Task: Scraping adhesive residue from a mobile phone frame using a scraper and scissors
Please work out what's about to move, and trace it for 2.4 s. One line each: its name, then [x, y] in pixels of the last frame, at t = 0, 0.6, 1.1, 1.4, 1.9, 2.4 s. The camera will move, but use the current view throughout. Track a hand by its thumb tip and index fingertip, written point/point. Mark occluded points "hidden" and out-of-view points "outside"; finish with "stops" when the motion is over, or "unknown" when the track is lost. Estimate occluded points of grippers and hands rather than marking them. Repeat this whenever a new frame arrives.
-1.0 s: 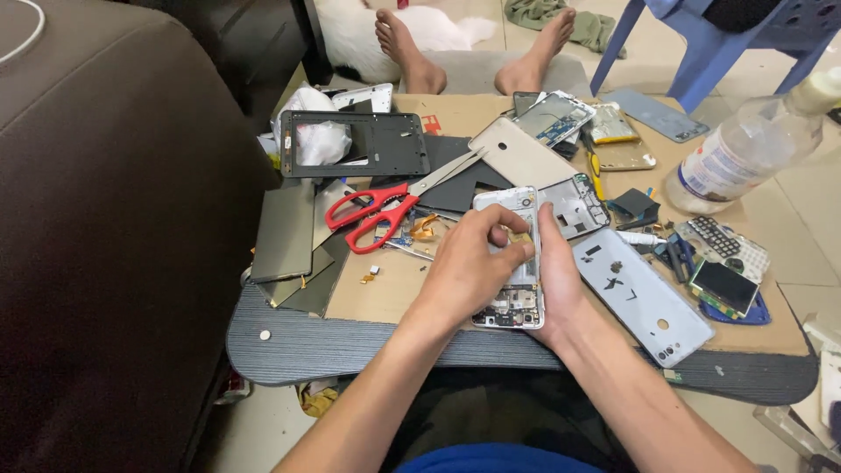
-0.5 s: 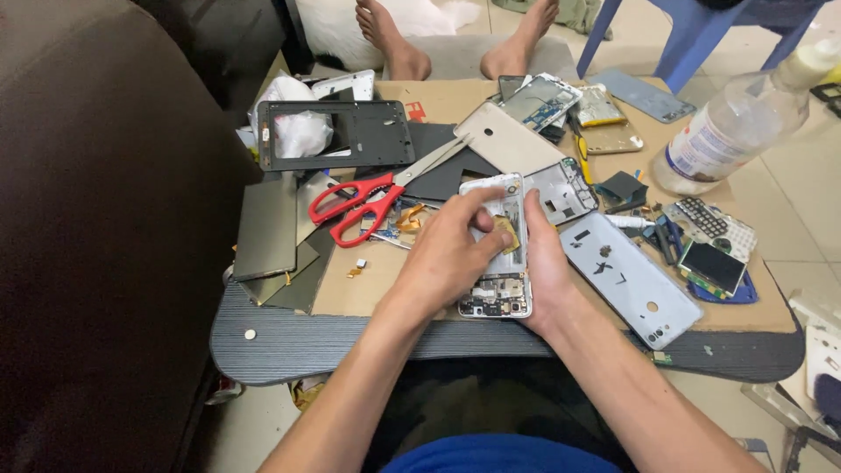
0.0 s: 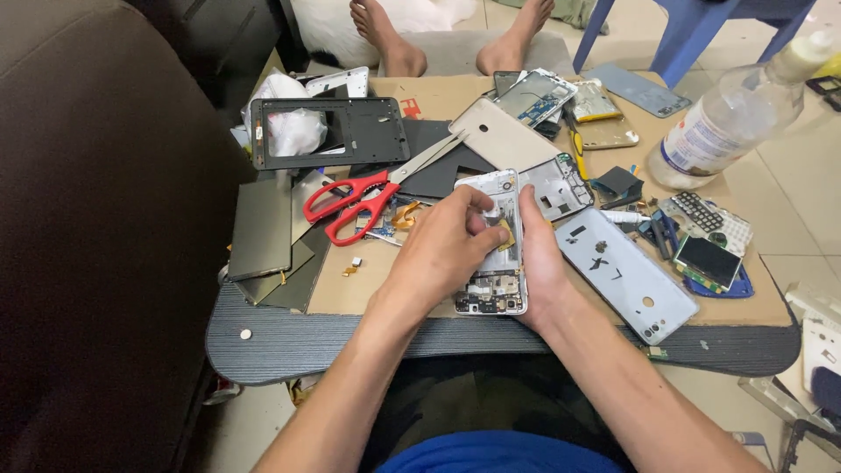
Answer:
left hand: [499, 239]/[488, 217] [497, 235]/[501, 234] [499, 228]/[492, 229] [500, 234]/[491, 236] [500, 240]/[490, 242] [495, 235]/[486, 236]

